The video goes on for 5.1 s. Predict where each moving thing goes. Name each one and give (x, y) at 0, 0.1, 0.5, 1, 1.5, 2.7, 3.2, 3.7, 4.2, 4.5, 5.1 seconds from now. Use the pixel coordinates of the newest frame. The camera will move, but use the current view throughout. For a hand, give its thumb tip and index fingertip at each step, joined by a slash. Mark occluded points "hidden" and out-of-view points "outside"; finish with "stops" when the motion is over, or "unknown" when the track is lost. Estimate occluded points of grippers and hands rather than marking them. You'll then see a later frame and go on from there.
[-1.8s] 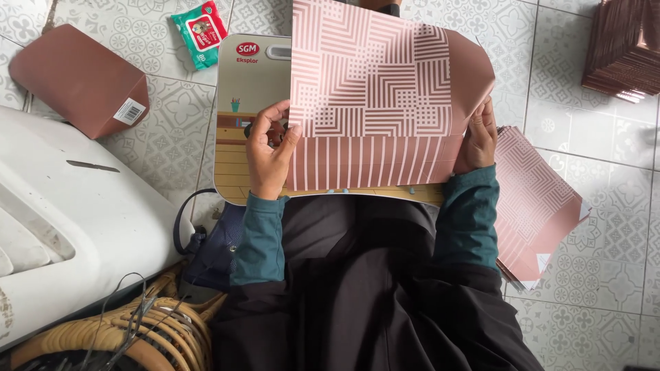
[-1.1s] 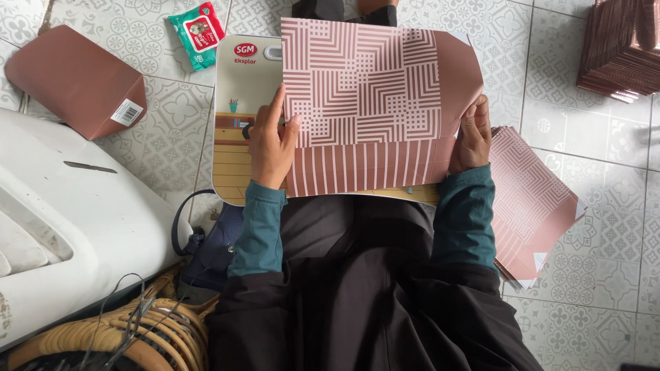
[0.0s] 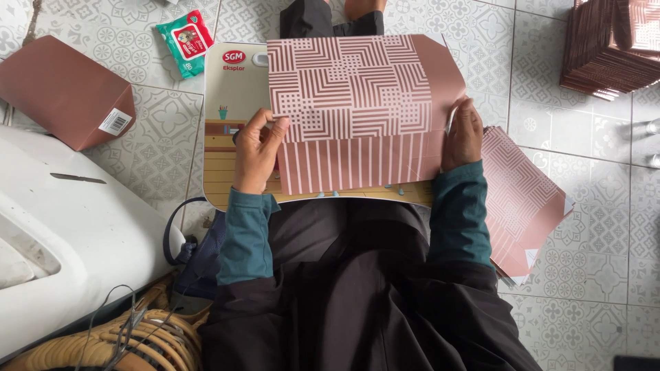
pink patterned paper bag: (361, 113) (356, 101) (358, 40) (347, 80) (347, 90) stops
left hand: (281, 121)/(282, 131) (276, 107)/(275, 115) (264, 70)/(264, 82) (307, 131)/(309, 102) (331, 148)/(320, 118) (330, 148)/(324, 118) (330, 149)/(321, 118) (330, 151)/(323, 120) (287, 151)/(306, 130) (287, 150)/(307, 130) (280, 140)/(290, 122)
right hand: (469, 94)/(449, 85) (442, 95)/(444, 97) (450, 56)/(453, 49) (415, 118)/(434, 95) (380, 146)/(380, 134) (340, 164)/(336, 151) (378, 161)/(374, 150) (427, 164)/(427, 152) (347, 164)/(346, 148) (305, 171)/(299, 153) (283, 172)/(283, 154)

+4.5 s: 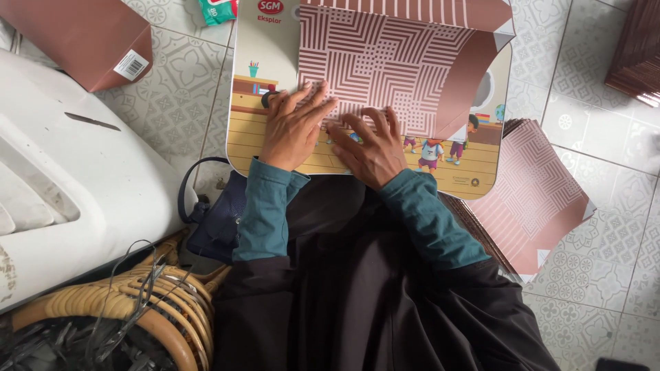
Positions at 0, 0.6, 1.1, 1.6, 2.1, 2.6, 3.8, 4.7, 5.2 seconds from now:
pink patterned paper bag: (392, 65) (391, 62) (387, 66) (387, 62) (377, 80) (365, 132) (361, 132) stops
left hand: (313, 121)/(338, 101) (309, 109)/(322, 91) (318, 116)/(327, 101) (315, 118)/(326, 105) (363, 113)/(383, 90) (383, 149)/(376, 113) (382, 153)/(377, 116) (381, 154)/(373, 119) (376, 155)/(372, 126)
right hand: (333, 146)/(330, 125) (310, 144)/(311, 125) (405, 148)/(404, 137) (423, 140)/(428, 127) (379, 148)/(377, 139) (362, 208)/(362, 205) (400, 77)/(399, 57) (346, 63)/(343, 51) (281, 64)/(272, 41)

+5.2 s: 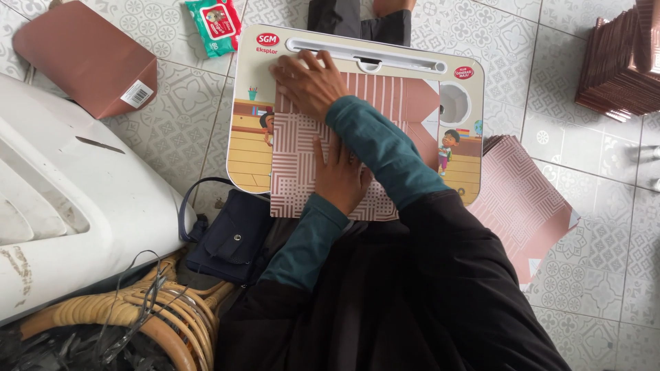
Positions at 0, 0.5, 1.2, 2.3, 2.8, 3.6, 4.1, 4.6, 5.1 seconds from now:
pink patterned paper bag: (353, 145) (351, 147) (356, 150) (366, 103) (363, 113) (358, 121) (359, 120) stops
left hand: (371, 167)/(366, 141) (377, 165)/(366, 134) (377, 166)/(367, 138) (328, 114)/(324, 105) (318, 121)/(307, 91) (310, 122)/(315, 107) (316, 125)/(317, 109) (317, 131)/(317, 109) (316, 129)/(318, 104)
right hand: (280, 87)/(273, 67) (343, 90)/(340, 74) (370, 90)/(365, 66) (396, 126)/(409, 115) (398, 122)/(419, 92) (326, 73)/(322, 49) (319, 79)/(322, 50) (321, 73)/(328, 52) (331, 120)/(333, 108)

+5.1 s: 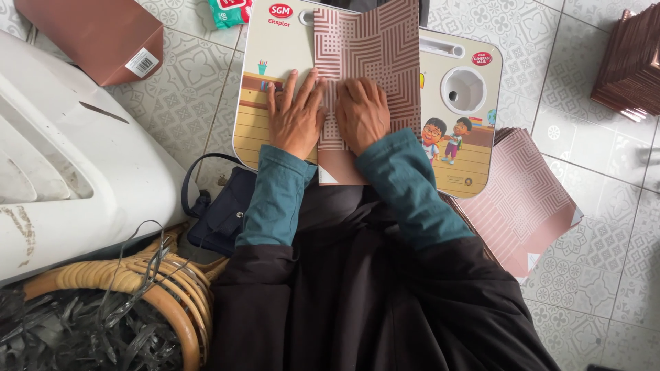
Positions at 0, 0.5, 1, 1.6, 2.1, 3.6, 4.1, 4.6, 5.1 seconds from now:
left hand: (321, 108)/(326, 81) (323, 108)/(325, 83) (339, 100)/(337, 76) (377, 80)/(355, 60) (393, 98)/(402, 69) (387, 94)/(396, 65) (392, 93)/(398, 68) (398, 101)/(399, 69) (397, 100)/(398, 70)
right hand: (338, 99)/(340, 87) (335, 153)/(338, 139) (340, 173)/(340, 161) (348, 181)/(348, 164) (392, 128)/(394, 101) (400, 58)/(400, 40) (405, 105)/(401, 96) (403, 154)/(400, 142) (403, 194)/(401, 176)

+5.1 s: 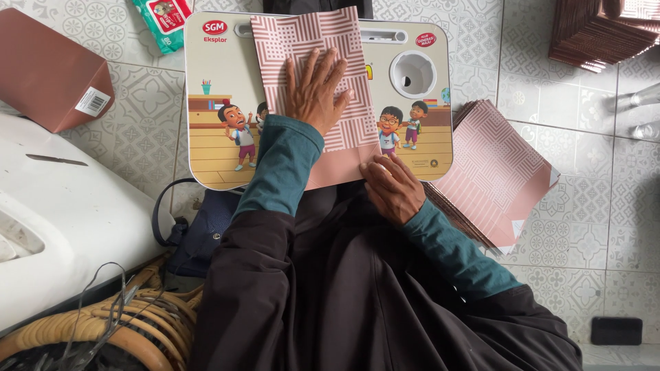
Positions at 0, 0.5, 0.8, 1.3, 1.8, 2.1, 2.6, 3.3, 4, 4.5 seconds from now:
pink patterned paper bag: (317, 99) (318, 99) (317, 99) (326, 101) (392, 46) (381, 61) (403, 59) (418, 52) (394, 150) (379, 146)
cartoon-printed lap table: (319, 100) (319, 100) (319, 100) (319, 100) (319, 100) (319, 100) (319, 92) (330, 61) (342, 59) (342, 59)
left hand: (349, 91)/(344, 61) (348, 92)/(346, 61) (344, 91)/(347, 62) (311, 33)/(325, 22) (433, 177)/(478, 56) (377, 174)/(334, 76) (355, 163)/(348, 118) (343, 113)/(358, 103) (307, 145)/(287, 97) (410, 282)/(406, 171)
right hand: (367, 183)/(362, 166) (360, 168)/(357, 145) (357, 136)/(354, 118) (376, 158)/(372, 153) (455, 93)/(455, 93) (454, 116)/(473, 94) (470, 86)/(479, 66) (479, 82)/(487, 60) (462, 211)/(473, 200) (389, 253)/(440, 191)

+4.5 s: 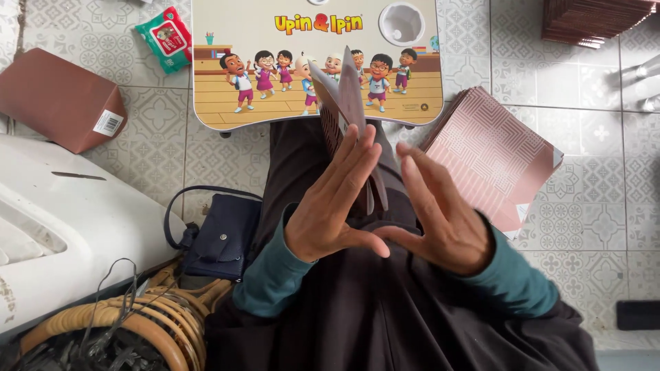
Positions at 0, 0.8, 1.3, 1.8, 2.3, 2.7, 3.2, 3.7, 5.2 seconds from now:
pink patterned paper bag: (349, 129) (362, 145) (354, 138) (339, 138) (342, 123) (346, 113) (360, 120) (369, 152) (370, 176)
left hand: (389, 254)/(375, 150) (346, 191)/(332, 224) (329, 169)/(339, 181) (352, 209)/(336, 190) (356, 179)/(343, 187) (354, 181)/(342, 191) (343, 172)/(336, 187) (338, 165)/(348, 176) (340, 168)/(336, 123)
right hand: (373, 233)/(405, 164) (374, 208)/(375, 217) (387, 181)/(365, 148) (367, 206)/(364, 172) (373, 190)/(366, 168) (351, 187)/(356, 188) (382, 187)/(383, 187) (377, 175)/(378, 159) (374, 202)/(379, 202)

